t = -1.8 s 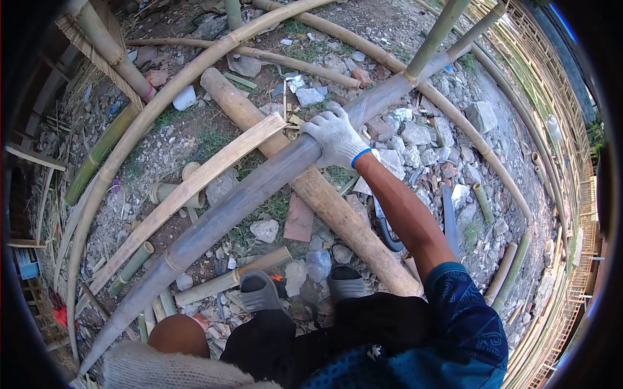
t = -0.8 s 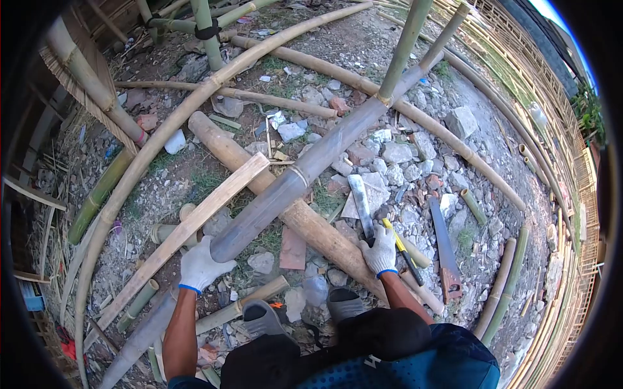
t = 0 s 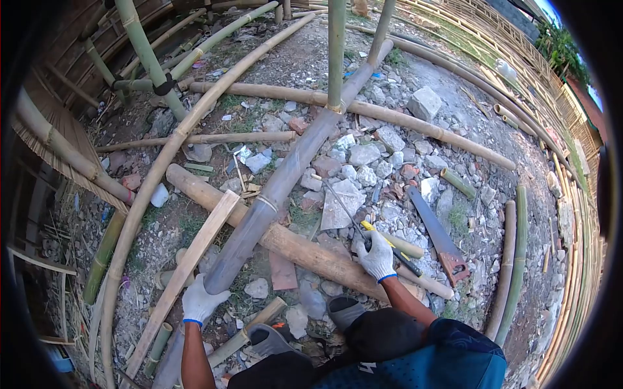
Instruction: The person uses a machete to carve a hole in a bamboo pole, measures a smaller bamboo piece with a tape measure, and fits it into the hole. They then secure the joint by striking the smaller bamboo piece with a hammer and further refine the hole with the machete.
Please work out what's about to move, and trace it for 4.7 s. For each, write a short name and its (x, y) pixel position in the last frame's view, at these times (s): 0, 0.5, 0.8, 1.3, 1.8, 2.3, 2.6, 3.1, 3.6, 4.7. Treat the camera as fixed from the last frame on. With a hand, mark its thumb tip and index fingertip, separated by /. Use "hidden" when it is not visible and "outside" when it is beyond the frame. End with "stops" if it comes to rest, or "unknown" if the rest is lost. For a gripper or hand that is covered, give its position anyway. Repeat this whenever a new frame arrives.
machete with black handle: (354, 224) (340, 237) (340, 237) (340, 237) (340, 237) (338, 234) (341, 236) (349, 217) (317, 129) (275, 194)
long grey bamboo pole with green pegs: (255, 224) (252, 226) (250, 228) (250, 230) (247, 235) (247, 234) (247, 232) (231, 245) stops
pale split bamboo slat: (182, 273) (182, 273) (182, 273) (182, 273) (182, 273) (182, 273) (182, 273) (182, 273) (182, 273) (150, 274)
left hand: (229, 295)/(205, 277) (230, 295)/(208, 275) (231, 293)/(206, 275) (230, 293)/(208, 276) (229, 294)/(205, 277) (229, 295)/(202, 275) (230, 289)/(206, 270) (228, 277)/(208, 263) (232, 276)/(208, 261) (172, 261)/(154, 253)
right hand: (360, 240)/(365, 238) (346, 158)/(354, 147) (323, 80)/(343, 76) (327, 77)/(342, 76) (343, 194)/(349, 177) (352, 259)/(361, 250) (352, 258)/(359, 249) (356, 233)/(359, 237) (315, 160)/(310, 170) (286, 212)/(299, 214)

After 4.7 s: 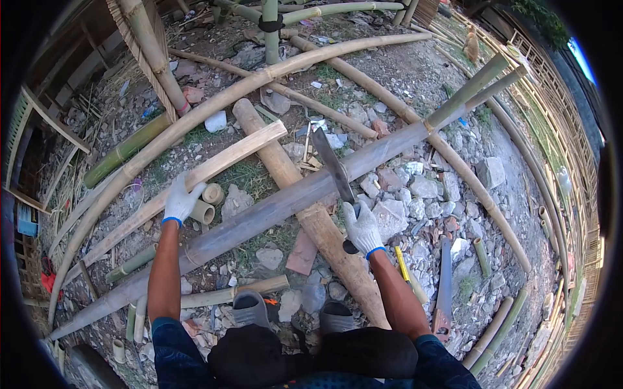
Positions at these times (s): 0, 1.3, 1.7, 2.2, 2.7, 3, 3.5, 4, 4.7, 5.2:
machete with black handle: (340, 181) (347, 185) (481, 167) (384, 162) (346, 181) (516, 117) (442, 160) (365, 163) (542, 169) (541, 166)
left hand: (202, 191)/(186, 174) (210, 264)/(193, 236) stops
right hand: (345, 204)/(352, 212) (373, 202)/(374, 203) (418, 172)/(415, 180) (388, 195)/(391, 193) (374, 199)/(376, 193) (479, 133)/(475, 140) (431, 195)/(430, 196) (366, 205)/(372, 196) (489, 163)/(477, 181) (486, 156)/(476, 169)

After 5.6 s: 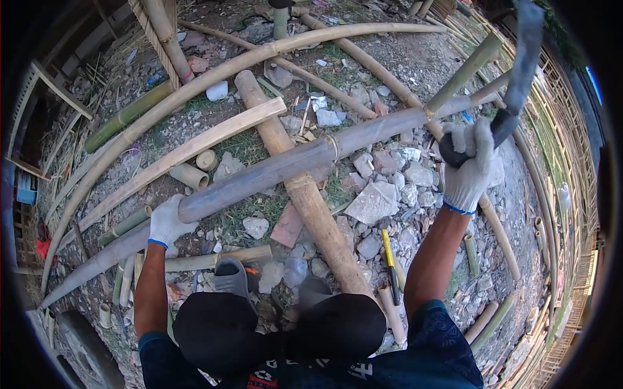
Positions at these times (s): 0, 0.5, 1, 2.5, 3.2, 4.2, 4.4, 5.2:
machete with black handle: (516, 92) (533, 100) (542, 147) (304, 91) outside (326, 67) (528, 65) (324, 167)
long grey bamboo pole with green pegs: (265, 174) (265, 174) (265, 175) (256, 178) (253, 179) (251, 181) (254, 180) (249, 184)
right hand: (468, 125)/(464, 142) (471, 122)/(470, 131) (473, 127)/(468, 137) (327, 157)/(342, 146) (346, 16)/(370, 15) (328, 133)/(348, 122) (335, 108)/(349, 112) (328, 197)/(337, 190)

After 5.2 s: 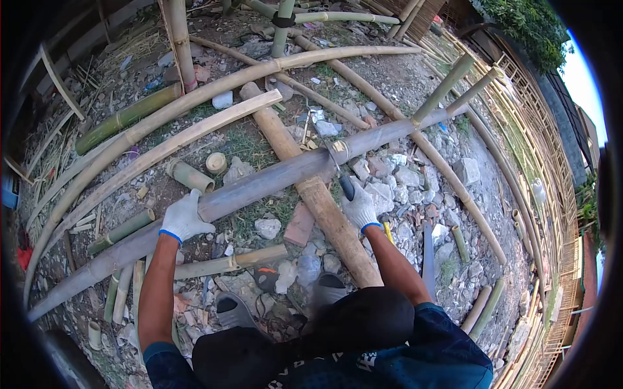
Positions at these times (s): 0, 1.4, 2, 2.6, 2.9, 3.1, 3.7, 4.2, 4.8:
machete with black handle: (336, 165) (347, 119) (345, 115) (346, 114) (453, 74) (348, 166) (340, 144) (490, 87) (364, 120)
right hand: (341, 191)/(347, 186) (361, 158)/(369, 150) (363, 162)/(369, 150) (366, 154)/(371, 144) (381, 117)/(387, 120) (355, 195)/(360, 188) (364, 176)/(367, 161) (383, 119)/(390, 123) (363, 173)/(368, 174)

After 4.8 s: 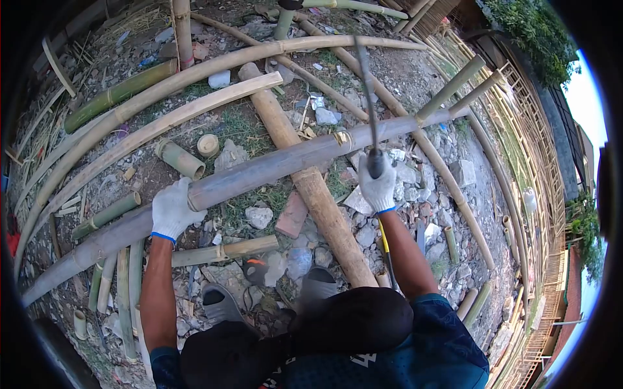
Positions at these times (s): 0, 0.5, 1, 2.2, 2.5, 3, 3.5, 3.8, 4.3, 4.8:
machete with black handle: (371, 112) (341, 151) (408, 41) (337, 149) (374, 56) (413, 57) (439, 60) (342, 127) (350, 105) (364, 92)
right hand: (365, 168)/(370, 168) (351, 193)/(361, 185) (381, 124)/(393, 120) (353, 179)/(358, 178) (366, 133)/(375, 135) (375, 132)/(382, 139) (377, 133)/(382, 144) (356, 167)/(363, 162) (361, 160)/(367, 155) (363, 149)/(370, 149)

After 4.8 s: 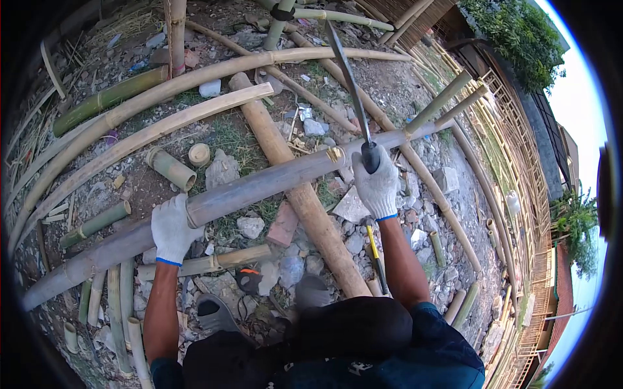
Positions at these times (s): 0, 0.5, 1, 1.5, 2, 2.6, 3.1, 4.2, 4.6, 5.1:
machete with black handle: (357, 105) (368, 113) (339, 168) (381, 139) (408, 134) (447, 165) (349, 168) (457, 144) (428, 139) (463, 143)
right hand: (356, 159)/(363, 159) (352, 170)/(359, 174) (348, 192)/(353, 186) (381, 166)/(379, 169) (397, 161)/(397, 165) (400, 168)/(399, 173) (370, 194)/(372, 187) (424, 157)/(421, 160) (408, 166)/(409, 170) (422, 157)/(422, 161)

